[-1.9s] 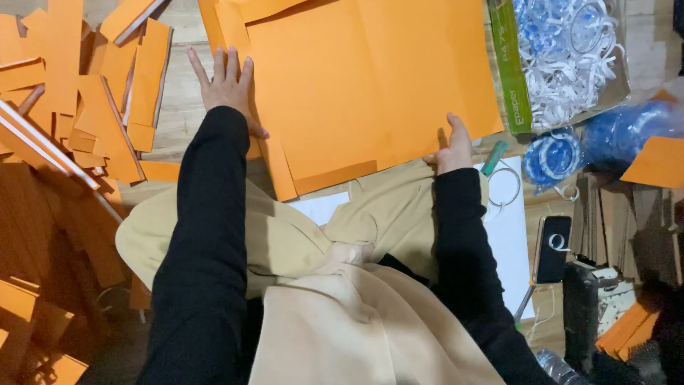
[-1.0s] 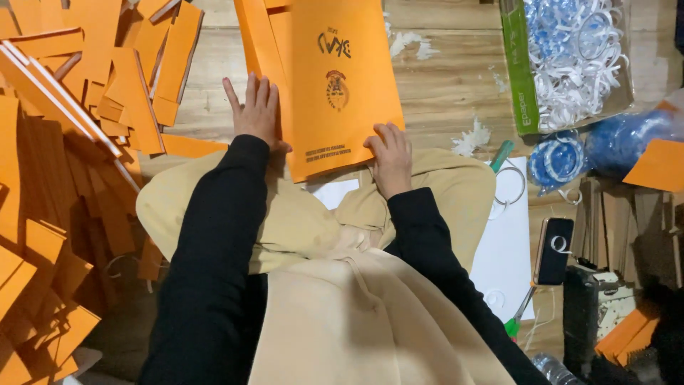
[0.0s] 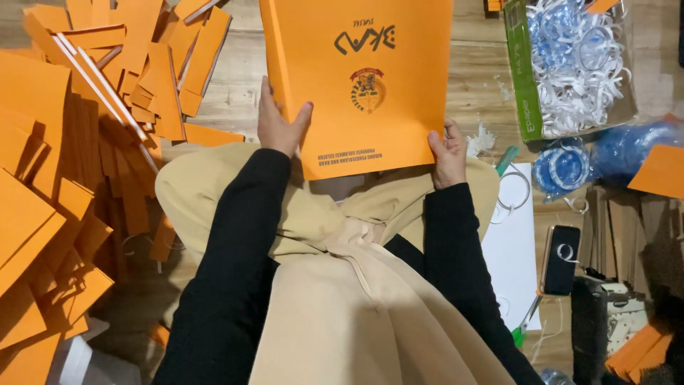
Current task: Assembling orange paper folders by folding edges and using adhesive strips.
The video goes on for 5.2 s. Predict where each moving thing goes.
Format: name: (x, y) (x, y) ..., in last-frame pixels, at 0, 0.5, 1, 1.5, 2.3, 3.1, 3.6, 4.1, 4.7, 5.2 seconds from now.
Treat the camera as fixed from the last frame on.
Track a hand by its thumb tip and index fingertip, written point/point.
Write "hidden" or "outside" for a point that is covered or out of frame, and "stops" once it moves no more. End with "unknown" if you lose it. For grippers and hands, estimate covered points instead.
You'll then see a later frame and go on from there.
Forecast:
orange printed paper folder: hidden (337, 60) (332, 57) (335, 46) (327, 49) (387, 49) (385, 45) (374, 46) stops
orange adhesive paper strip: (167, 92) (167, 92) (167, 92) (167, 92) (167, 92) (167, 92) (167, 92) (164, 80) (340, 113) (332, 110)
left hand: (310, 109)/(262, 78) (123, 53)/(99, 27) (209, 80)/(180, 55) (288, 88)/(291, 95) (282, 102)/(284, 104) (276, 106)/(277, 107) (273, 108)/(272, 101) (179, 126)/(157, 115) (319, 128)/(318, 126) (309, 121)/(307, 121)
right hand: (431, 129)/(435, 114) (390, 109)/(412, 107) (393, 99)/(403, 100) (408, 108)/(409, 107) (318, 110)/(318, 124) (516, 85)/(514, 92) (517, 77)/(516, 73) (449, 110)/(448, 98) (313, 134)/(311, 131) (313, 137)/(312, 126)

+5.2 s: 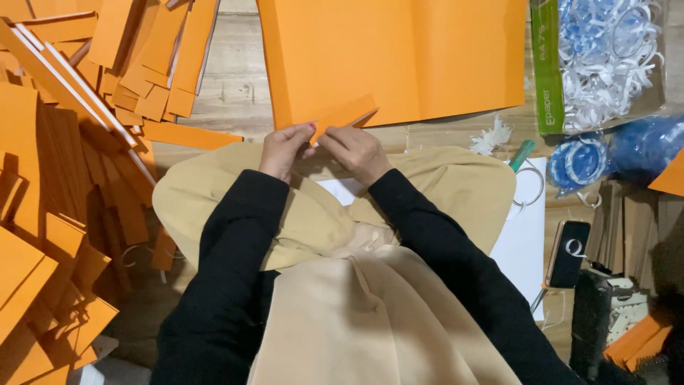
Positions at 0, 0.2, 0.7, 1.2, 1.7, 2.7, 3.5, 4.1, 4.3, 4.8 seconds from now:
orange printed paper folder: (398, 58) (398, 58) (398, 58) (398, 58) (398, 58) (395, 66) (394, 70) stops
orange adhesive paper strip: (342, 119) (341, 119) (338, 120) (338, 120) (344, 102) (371, 77) (347, 120) stops
left hand: (315, 127)/(313, 125) (313, 127)/(311, 125) (308, 127)/(307, 125) (310, 125)/(309, 122) (296, 116)/(298, 115) (310, 137)/(297, 105) (290, 136)/(284, 114) (316, 128)/(301, 112) stops
right hand: (324, 154)/(321, 138) (319, 147)/(318, 141) (311, 145)/(314, 142) (315, 145)/(315, 143) (510, 92)/(509, 92) (384, 88)/(378, 72) (344, 120)/(351, 121) (345, 121)/(351, 122) (343, 121)/(352, 123) (345, 124)/(358, 122)

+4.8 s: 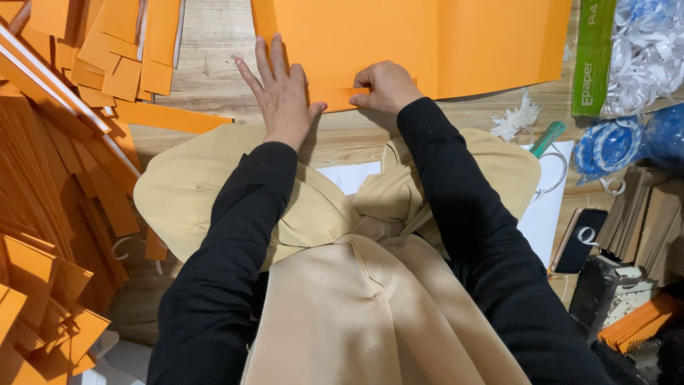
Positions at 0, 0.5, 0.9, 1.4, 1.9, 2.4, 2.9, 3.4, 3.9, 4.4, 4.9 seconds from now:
orange printed paper folder: (415, 47) (416, 46) (414, 51) (414, 47) (417, 38) (415, 32) (417, 31) (421, 36) (423, 27) (416, 3) outside
orange adhesive paper strip: (355, 97) (361, 93) (370, 96) (372, 94) (389, 93) stops
small green cutter: (547, 138) (547, 138) (547, 138) (547, 138) (516, 117) (476, 89) (409, 87) (322, 107) (515, 95) (503, 117) (503, 117)
left hand: (322, 103)/(298, 86) (335, 118)/(343, 115) (331, 122)/(349, 109) (335, 114)/(346, 107) (344, 106)/(354, 100) (331, 87)/(331, 78) (323, 84)/(328, 80) (330, 77)/(330, 81) (317, 109)/(318, 58) (311, 98)/(311, 84) (310, 95)/(313, 84)
right hand: (351, 101)/(367, 100) (356, 101)/(383, 88) (385, 96)/(417, 82) (381, 95)/(409, 82) (548, 121)/(579, 119) (469, 101)/(492, 75) (410, 102)/(415, 81) (335, 128)/(321, 107) (514, 101)/(520, 91) (483, 81)/(480, 81) (471, 66)/(481, 77)

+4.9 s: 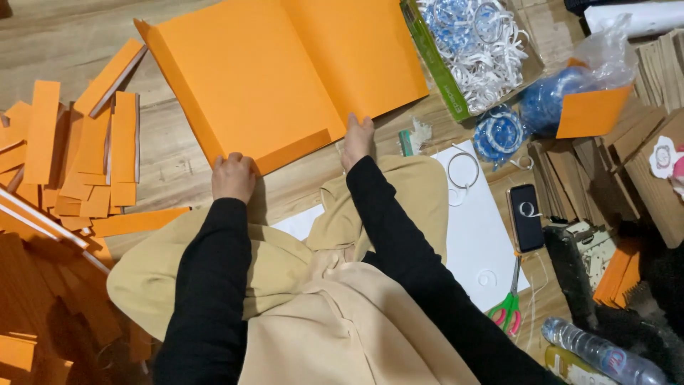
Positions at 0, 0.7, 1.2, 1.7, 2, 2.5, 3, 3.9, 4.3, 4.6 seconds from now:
orange printed paper folder: (289, 75) (275, 77) (323, 36) (245, 98) (183, 120) (195, 124) (209, 129) (205, 119) (196, 111) (196, 111)
orange adhesive paper strip: (139, 221) (139, 221) (139, 221) (139, 221) (139, 221) (139, 221) (139, 221) (136, 198) (135, 186) (134, 178)
left hand: (251, 174)/(250, 166) (248, 159)/(228, 130) (212, 93)/(137, 52) (208, 159)/(207, 159) (194, 169)/(187, 179) (188, 167)/(175, 177) (235, 200)/(217, 191) (157, 216)/(164, 212) (164, 213)/(162, 220) (183, 197)/(186, 183)
right hand: (352, 115)/(369, 120) (365, 64)/(356, 60) unknown

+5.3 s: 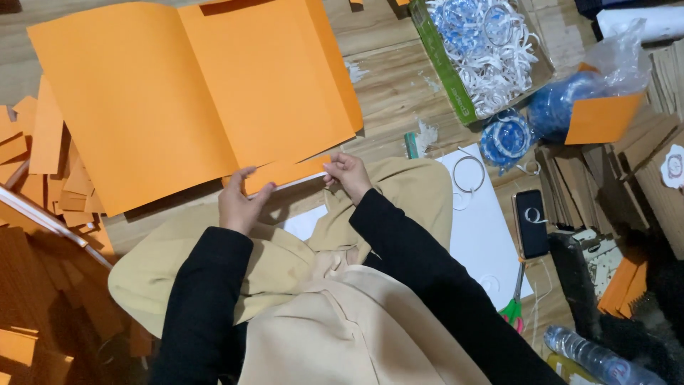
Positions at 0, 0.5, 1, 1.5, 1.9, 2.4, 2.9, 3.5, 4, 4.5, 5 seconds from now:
orange printed paper folder: (200, 91) (200, 91) (200, 91) (200, 91) (200, 91) (200, 91) (200, 91) (200, 91) (200, 91) (209, 128) (211, 122)
orange adhesive paper strip: (286, 174) (269, 181) (252, 194) (247, 201) (246, 200) (243, 198) (256, 195) (242, 180) (250, 145) (259, 130) (256, 132)
white tape backing strip: hidden hidden hidden hidden hidden hidden (281, 179) (433, 146) stops
left hand: (272, 185)/(250, 167) (262, 179)/(260, 183) (263, 179)/(263, 182) (260, 183)/(262, 183) (262, 182)/(264, 182) (262, 183)/(264, 183) (260, 179)/(261, 181) (265, 180)/(261, 178) (303, 191)/(296, 193) (237, 167)/(244, 161) (242, 171)/(246, 163)
right hand: (325, 166)/(324, 162) (324, 158)/(334, 142) (264, 195)/(268, 192) (266, 193)/(274, 195) (264, 192)/(269, 193) (260, 194)/(267, 193) (288, 171)/(287, 172) (404, 126)/(406, 123) (289, 138)/(295, 129) (290, 143)/(297, 141) (284, 153)/(289, 149)

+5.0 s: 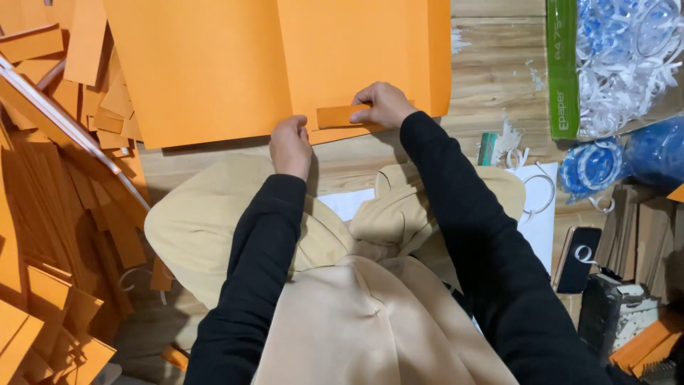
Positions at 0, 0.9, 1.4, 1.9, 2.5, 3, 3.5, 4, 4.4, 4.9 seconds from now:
orange printed paper folder: (282, 64) (282, 74) (288, 77) stops
orange adhesive paper strip: (358, 115) (362, 113) (373, 108) (373, 111) stops
left hand: (298, 127)/(304, 118) (330, 121)/(316, 106) (331, 118)/(324, 123) (330, 118)/(321, 124) (327, 119)/(321, 124) stops
right hand: (350, 118)/(356, 115) (357, 117)/(363, 116) (405, 106)/(411, 106) (401, 113)/(414, 110) (399, 114)/(412, 113) (398, 115)/(413, 111) (399, 115)/(414, 111) (401, 115)/(418, 104) stops

